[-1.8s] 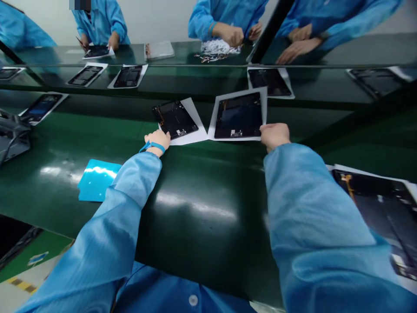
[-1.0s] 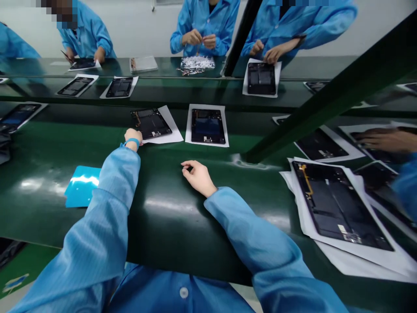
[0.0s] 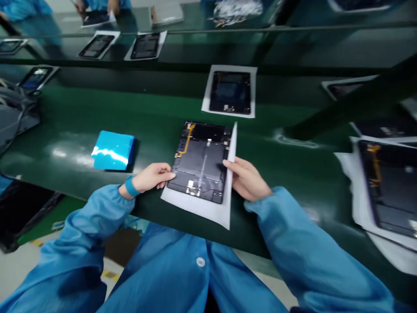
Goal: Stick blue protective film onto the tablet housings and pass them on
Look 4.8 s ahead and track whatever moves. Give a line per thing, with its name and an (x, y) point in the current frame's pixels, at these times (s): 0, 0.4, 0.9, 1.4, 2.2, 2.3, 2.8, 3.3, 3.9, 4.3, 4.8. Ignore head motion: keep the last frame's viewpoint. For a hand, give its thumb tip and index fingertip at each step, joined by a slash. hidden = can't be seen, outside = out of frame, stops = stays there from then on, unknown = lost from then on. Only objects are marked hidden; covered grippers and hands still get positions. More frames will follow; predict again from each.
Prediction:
translucent blue protective film: hidden hidden (116, 145) (115, 149) (184, 162) (188, 163) hidden hidden (175, 179) (188, 188) (204, 165)
pale turquoise film backing sheet: hidden hidden hidden hidden hidden hidden (165, 190) (129, 220) hidden hidden hidden
left hand: (179, 176)/(169, 177) (179, 184)/(169, 184) (133, 156)/(123, 154) (127, 156)/(120, 157) (192, 179)/(182, 183) (192, 177)/(182, 181) unknown
right hand: (221, 163)/(218, 160) (222, 168)/(218, 161) (238, 160)/(248, 143) (234, 161)/(239, 149) (181, 186)/(185, 170) (185, 184)/(189, 175) (185, 202)/(189, 203) (123, 227)/(127, 231) (182, 209)/(181, 207) (203, 195)/(194, 187) (222, 169)/(223, 169)

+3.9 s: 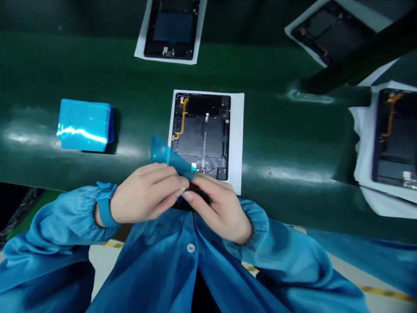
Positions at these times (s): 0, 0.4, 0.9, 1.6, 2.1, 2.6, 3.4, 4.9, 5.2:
translucent blue protective film: (171, 157) (188, 166) (204, 135) (208, 133) (208, 134) (208, 134) (208, 134) (204, 132) (204, 132)
left hand: (183, 192)/(187, 187) (175, 163)/(169, 160) (178, 127)/(171, 120) (176, 151)/(174, 152) (178, 152)/(178, 153) stops
right hand: (183, 192)/(181, 190) (205, 172)/(195, 164) (225, 137)/(227, 137) (220, 137)/(229, 136) (225, 143)/(228, 138) (225, 145)/(229, 140) (224, 145)/(228, 140) (222, 140)/(225, 139) (221, 140)/(226, 140)

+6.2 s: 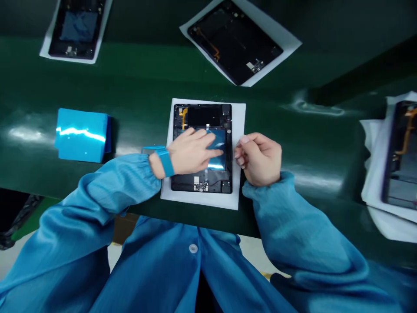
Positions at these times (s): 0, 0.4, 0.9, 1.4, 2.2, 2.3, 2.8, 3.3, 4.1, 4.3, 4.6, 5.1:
black tablet housing on white sheet: (203, 148) (203, 148) (203, 148) (203, 148) (201, 164) (202, 164) (234, 46) (262, 33) (245, 35) stops
black tablet housing on white sheet: (235, 42) (235, 42) (235, 42) (235, 42) (235, 42) (235, 42) (235, 42) (235, 42) (161, 29) (176, 34) (192, 119) (201, 150)
translucent blue protective film: (211, 150) (203, 142) (193, 148) (199, 148) (202, 161) (203, 163) (234, 46) (258, 39) (254, 38) stops
left hand: (208, 155)/(219, 152) (162, 116)/(171, 108) (166, 121)/(173, 114) (179, 113)/(185, 106) (179, 114)/(178, 116) (175, 112)/(173, 115) (152, 100)/(148, 92) (165, 107)/(160, 102) (166, 109)/(162, 104) (161, 105)/(159, 101) (159, 100)/(173, 109) (161, 136)/(154, 131)
right hand: (237, 137)/(237, 147) (187, 167)/(181, 151) (191, 160)/(194, 141) (207, 156)/(214, 131) (231, 163)/(237, 145) (233, 162)/(236, 147) (272, 68)/(260, 89) (239, 41)/(245, 33) (203, 14)/(209, 14) (222, 32)/(228, 26) (238, 127)/(241, 116) (258, 134)/(254, 125)

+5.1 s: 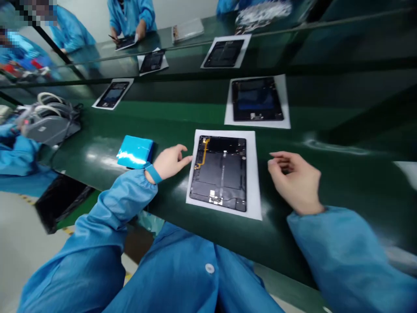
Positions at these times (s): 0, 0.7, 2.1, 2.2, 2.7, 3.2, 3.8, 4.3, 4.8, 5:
translucent blue protective film: (135, 150) (137, 151) (191, 136) (187, 133) (182, 145) (183, 146) (215, 139) (222, 145) (221, 163) (222, 165)
pale turquoise film backing sheet: hidden hidden (262, 163) (239, 178) (145, 239) hidden hidden hidden hidden hidden
left hand: (187, 156)/(182, 153) (135, 150)/(131, 152) (175, 140)/(168, 144) (174, 138)/(168, 142) (177, 146)/(175, 146) (177, 145)/(176, 146) (203, 151)/(199, 157) (210, 157)/(203, 160) (197, 173)/(195, 176) (196, 174)/(194, 178)
right hand: (271, 162)/(268, 156) (268, 164)/(263, 161) (287, 176)/(281, 184) unknown

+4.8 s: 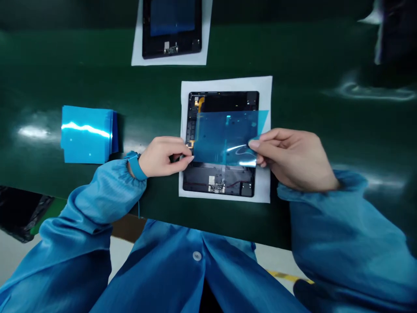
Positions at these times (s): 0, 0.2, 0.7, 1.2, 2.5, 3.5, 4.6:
left hand: (193, 157)/(189, 160) (191, 158)/(188, 162) (192, 157)/(189, 162) (192, 156)/(189, 161) (192, 157)/(189, 162) (191, 155)/(194, 155) (185, 120)/(196, 112)
right hand: (245, 144)/(255, 143) (247, 146)/(256, 146) (248, 148)/(253, 150) (246, 149)/(252, 151) (242, 150)/(250, 151) (243, 145)/(253, 144) (211, 173)/(206, 159)

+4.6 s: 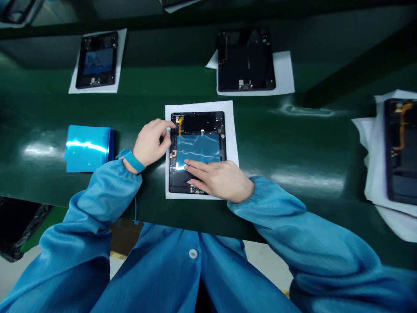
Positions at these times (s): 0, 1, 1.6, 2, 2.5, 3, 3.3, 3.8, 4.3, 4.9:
black tablet housing on white sheet: (197, 152) (197, 152) (196, 157) (181, 144) (272, 1) (252, 33) (241, 50) stops
black tablet housing on white sheet: (246, 59) (246, 59) (246, 59) (246, 59) (246, 59) (246, 59) (176, 66) (164, 62) (172, 110) (188, 165)
translucent blue protective film: (199, 150) (190, 159) (198, 158) (180, 148) outside (251, 34) (241, 52) stops
left hand: (168, 136)/(177, 130) (192, 113)/(192, 107) (189, 108)/(189, 110) (157, 85)/(161, 86) (168, 118)/(163, 106) (169, 118)/(163, 106) (170, 118)/(162, 106) (169, 116)/(161, 105) (133, 96)/(166, 105) (176, 138)/(171, 142)
right hand: (190, 178)/(187, 167) (199, 162)/(202, 145) (227, 166)/(231, 149) (217, 153)/(217, 164) (277, 39)/(286, 38) unknown

